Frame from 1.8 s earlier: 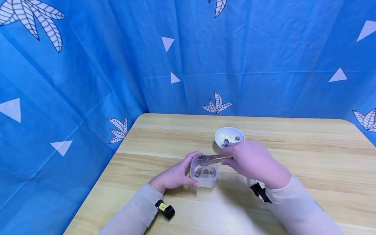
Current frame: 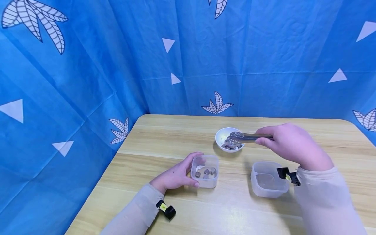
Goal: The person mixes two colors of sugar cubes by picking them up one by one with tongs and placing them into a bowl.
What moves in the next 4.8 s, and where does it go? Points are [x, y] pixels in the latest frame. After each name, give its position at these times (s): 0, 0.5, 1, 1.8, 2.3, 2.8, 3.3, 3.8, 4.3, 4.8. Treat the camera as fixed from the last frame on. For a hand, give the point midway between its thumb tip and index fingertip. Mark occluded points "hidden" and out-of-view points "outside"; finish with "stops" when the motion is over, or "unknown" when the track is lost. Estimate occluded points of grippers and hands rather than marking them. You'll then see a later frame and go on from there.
metal tongs: [247, 138] [227, 152] [215, 166] [211, 170] [224, 151] [248, 136] [259, 134] [258, 134] [246, 138] [230, 150]
brown sugar cube: [198, 174] [198, 174] [198, 174] [198, 173] [208, 153] [232, 135] [243, 134] [239, 140] hidden hidden
right hand: [253, 140] [233, 153] [218, 169] [218, 174] [231, 153] [257, 138] [265, 136] [264, 136] [253, 140] [238, 152]

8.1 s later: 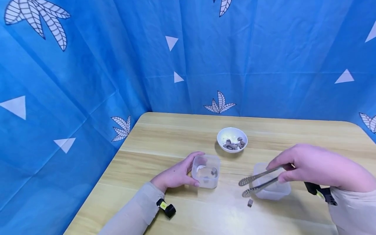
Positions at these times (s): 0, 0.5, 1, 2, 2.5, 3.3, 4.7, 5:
metal tongs: [262, 180] [264, 192] [259, 176] [256, 141] [257, 142] [257, 143] [228, 159] [216, 163]
brown sugar cube: [250, 203] [250, 203] [242, 179] [240, 141] [240, 142] hidden hidden hidden
right hand: [270, 177] [271, 193] [266, 177] [264, 143] [265, 144] [264, 143] [233, 160] [222, 163]

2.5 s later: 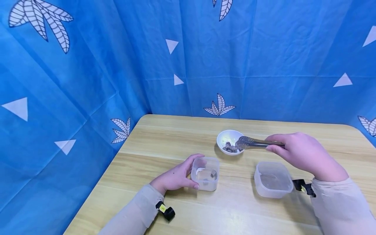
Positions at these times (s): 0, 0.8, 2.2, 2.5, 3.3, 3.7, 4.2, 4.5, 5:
metal tongs: [256, 144] [256, 145] [227, 161] [216, 165] [213, 161] [227, 148] [243, 140] [244, 141] [241, 144]
brown sugar cube: [214, 174] [214, 174] [214, 174] [212, 172] [206, 166] [213, 152] [228, 142] hidden hidden
right hand: [264, 146] [264, 145] [232, 162] [222, 164] [219, 159] [235, 149] [251, 142] [252, 142] [249, 146]

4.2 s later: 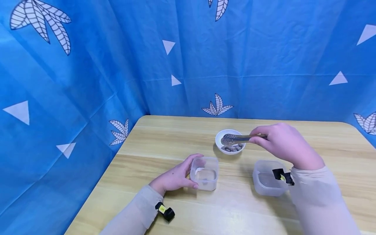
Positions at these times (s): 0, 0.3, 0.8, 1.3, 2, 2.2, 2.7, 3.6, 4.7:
metal tongs: [241, 139] [242, 139] [239, 143] [224, 161] [214, 172] [212, 172] [214, 164] [242, 137] [248, 134]
white sugar cube: [205, 182] [205, 182] [205, 182] [205, 182] [204, 179] [204, 178] [202, 171] [226, 139] hidden
right hand: [248, 141] [249, 141] [246, 144] [230, 160] [219, 174] [218, 174] [220, 167] [250, 138] [258, 137]

